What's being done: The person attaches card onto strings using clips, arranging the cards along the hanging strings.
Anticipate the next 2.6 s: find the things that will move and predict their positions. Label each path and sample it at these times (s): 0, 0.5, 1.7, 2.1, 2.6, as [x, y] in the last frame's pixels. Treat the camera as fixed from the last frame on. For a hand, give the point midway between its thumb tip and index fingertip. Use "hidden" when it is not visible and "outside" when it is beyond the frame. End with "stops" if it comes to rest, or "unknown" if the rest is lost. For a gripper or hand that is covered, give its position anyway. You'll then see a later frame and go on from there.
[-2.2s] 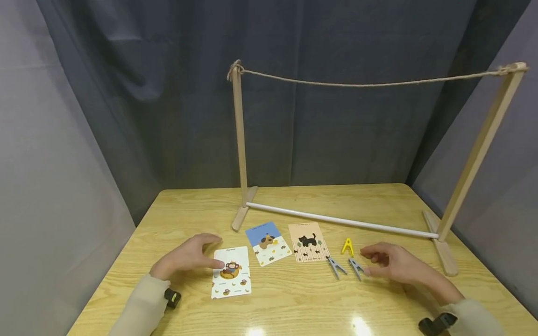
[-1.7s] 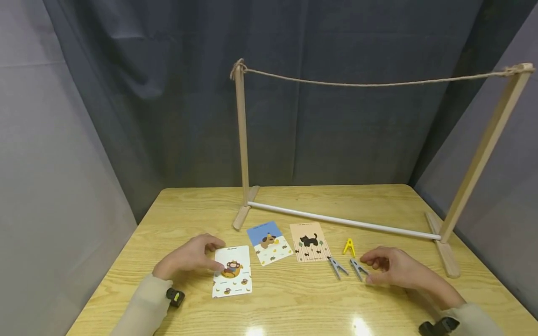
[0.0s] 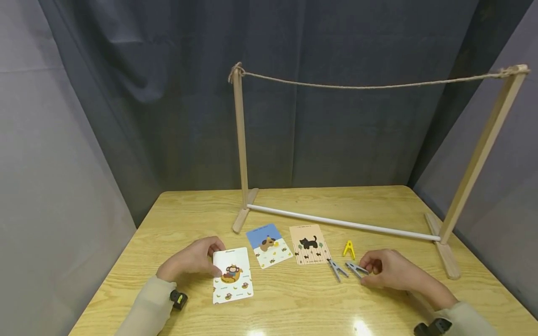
white monkey card: [233, 275] [233, 273] [231, 247] [233, 230] [237, 213]
gray-blue clip: [356, 269] [356, 268] [355, 245] [355, 230] [351, 214]
left hand: [233, 259] [232, 256] [229, 233] [229, 222] [235, 202]
right hand: [365, 272] [366, 272] [365, 245] [365, 230] [361, 214]

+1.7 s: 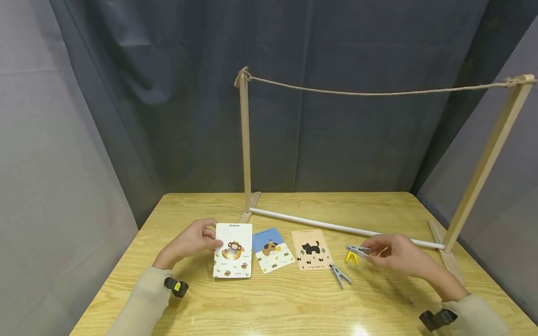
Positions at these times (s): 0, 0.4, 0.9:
white monkey card: [233, 250] [235, 233] [240, 216]
gray-blue clip: [358, 251] [358, 235] [354, 220]
left hand: [232, 236] [231, 225] [238, 205]
right hand: [368, 251] [369, 236] [365, 220]

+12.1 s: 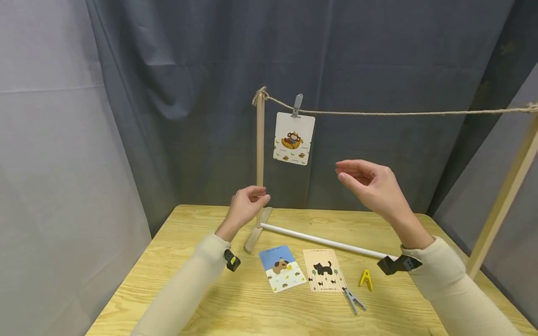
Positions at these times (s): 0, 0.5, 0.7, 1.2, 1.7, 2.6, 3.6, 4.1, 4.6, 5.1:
left hand: [276, 192] [277, 212] [278, 216] [280, 228] [280, 239] [281, 245] [280, 249] [281, 253] stops
right hand: [343, 172] [346, 205] [346, 214] [343, 238] [346, 258] [351, 278] [352, 290] [354, 297] stops

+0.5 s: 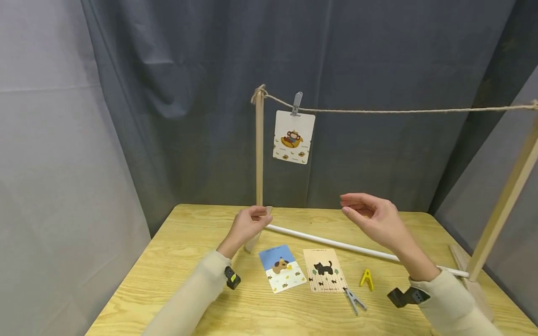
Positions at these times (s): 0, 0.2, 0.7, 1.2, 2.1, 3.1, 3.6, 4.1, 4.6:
left hand: [277, 212] [278, 216] [280, 227] [280, 239] [281, 245] [280, 249] [281, 252] stops
right hand: [347, 204] [347, 214] [344, 238] [347, 258] [352, 278] [353, 290] [355, 297] stops

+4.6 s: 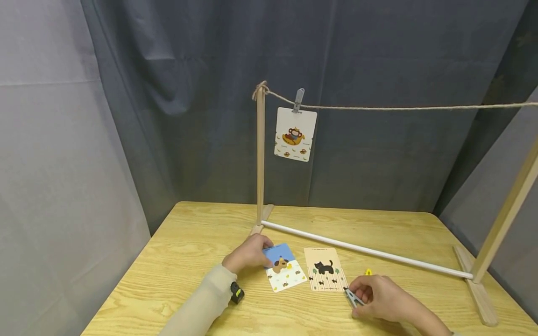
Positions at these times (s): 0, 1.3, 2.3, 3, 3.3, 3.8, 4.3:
blue and white dog card: [284, 267] [285, 266] [285, 268] [285, 268] [284, 266] [283, 259] [284, 256]
gray-blue clip: [353, 298] [351, 298] [348, 290] [348, 286] [347, 284] stops
left hand: [281, 253] [281, 253] [282, 254] [282, 250] [282, 247] [281, 240] [281, 236]
right hand: [356, 300] [356, 300] [355, 290] [354, 287] stops

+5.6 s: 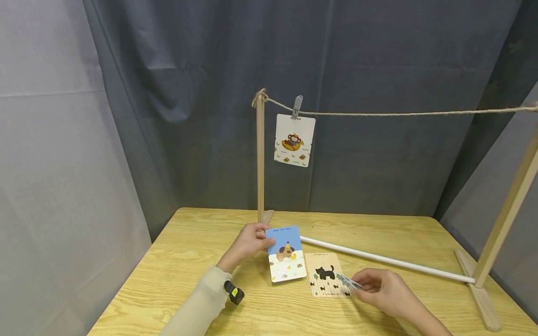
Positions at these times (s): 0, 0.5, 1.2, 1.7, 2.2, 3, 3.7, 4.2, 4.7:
blue and white dog card: [286, 254] [286, 252] [287, 248] [287, 247] [288, 245] [287, 241] [286, 239] [288, 237] [289, 233]
gray-blue clip: [348, 282] [352, 280] [353, 278] [353, 277] [352, 277] [354, 273] [354, 268] [355, 262] [355, 254]
left hand: [282, 235] [283, 234] [282, 232] [283, 231] [282, 230] [283, 226] [283, 223] [285, 219] [288, 216]
right hand: [356, 284] [358, 281] [359, 278] [359, 278] [359, 278] [360, 274] [361, 268] [360, 262] [361, 254]

